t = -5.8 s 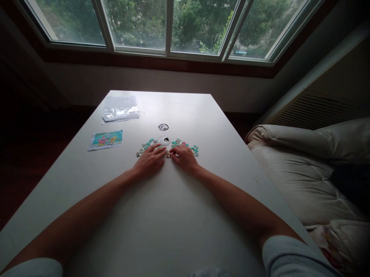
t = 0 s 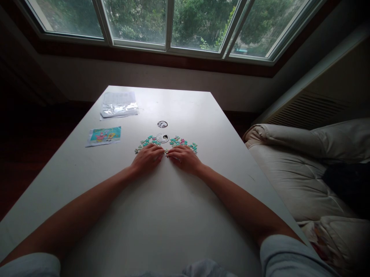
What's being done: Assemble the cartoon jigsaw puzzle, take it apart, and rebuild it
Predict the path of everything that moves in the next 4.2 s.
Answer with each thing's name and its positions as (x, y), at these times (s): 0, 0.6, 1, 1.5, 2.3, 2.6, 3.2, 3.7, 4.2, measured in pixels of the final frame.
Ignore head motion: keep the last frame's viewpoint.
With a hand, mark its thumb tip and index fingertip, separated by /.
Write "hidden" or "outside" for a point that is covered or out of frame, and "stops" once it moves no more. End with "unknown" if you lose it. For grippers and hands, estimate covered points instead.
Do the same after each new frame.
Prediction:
teal patterned puzzle piece: hidden hidden hidden hidden (192, 159) (190, 158) (187, 159) (182, 159) (180, 161)
right hand: (171, 158)/(167, 157) (169, 159)/(166, 159) (169, 160)/(165, 160) (170, 160)/(166, 158) (195, 160)/(194, 158) (193, 160)/(191, 158) (191, 163)/(188, 161) (185, 162)/(183, 159) (184, 162)/(181, 160)

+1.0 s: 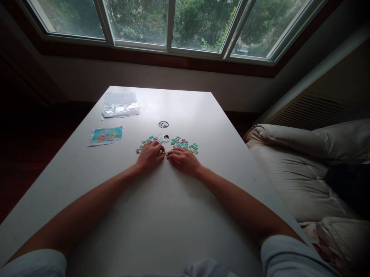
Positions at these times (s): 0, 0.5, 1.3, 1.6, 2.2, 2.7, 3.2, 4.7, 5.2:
teal patterned puzzle piece: hidden hidden (193, 159) (191, 158) (188, 158) (183, 159) (181, 161) (171, 158) (172, 158)
left hand: (164, 154)/(164, 152) (164, 153)/(165, 151) (163, 159)/(169, 156) (163, 160)/(169, 158) (160, 155)/(165, 154) (163, 158)/(167, 157) (164, 160)/(169, 159) (166, 160)/(170, 159) (167, 164)/(173, 161)
right hand: (170, 160)/(166, 160) (171, 160)/(167, 158) (196, 160)/(195, 158) (195, 160)/(192, 157) (193, 163)/(189, 160) (187, 161)/(184, 158) (185, 161)/(182, 160) (174, 160)/(171, 159) (175, 158)/(173, 160)

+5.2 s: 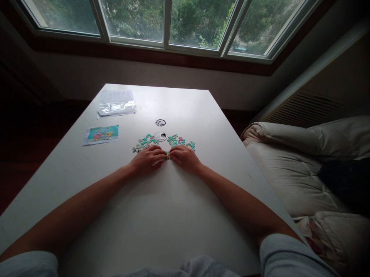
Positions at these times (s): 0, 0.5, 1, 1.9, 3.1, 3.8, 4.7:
grayish puzzle piece: hidden hidden hidden (176, 157) (176, 157) (184, 156) (184, 156)
left hand: (163, 162)/(169, 159) (163, 164)/(170, 159) (162, 166)/(171, 161) (154, 155)/(155, 140) (162, 164)/(169, 159) stops
right hand: (171, 156)/(169, 158) (172, 157)/(170, 158) (175, 154)/(174, 155) (181, 151)/(178, 141) (178, 158)/(177, 156) (192, 148)/(190, 147) (189, 150)/(189, 149)

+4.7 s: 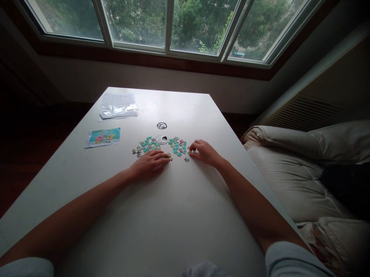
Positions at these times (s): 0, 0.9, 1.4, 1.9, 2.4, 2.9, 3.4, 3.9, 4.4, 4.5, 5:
yellow puzzle piece: (189, 151) (175, 156) (175, 157) (174, 159) (173, 160) (172, 161) hidden hidden hidden hidden hidden
right hand: (191, 154)/(191, 152) (176, 157)/(176, 157) (178, 156)/(175, 155) (176, 158)/(174, 158) (174, 158)/(175, 160) (175, 157)/(175, 160) (191, 142)/(188, 142) (178, 143)/(176, 144) (168, 143)/(169, 141) (169, 143)/(169, 141) (170, 146)/(170, 144)

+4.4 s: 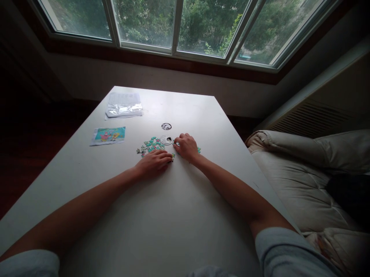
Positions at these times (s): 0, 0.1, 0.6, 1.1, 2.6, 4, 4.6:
teal green puzzle piece: (175, 144) (175, 144) (174, 148) (174, 147) (181, 165) (185, 165) (185, 165)
right hand: (174, 144)/(175, 143) (174, 144)/(174, 143) (176, 148)/(175, 146) (176, 148)/(174, 146) (183, 166)/(181, 166) (195, 150)/(196, 148) (195, 152)/(194, 150)

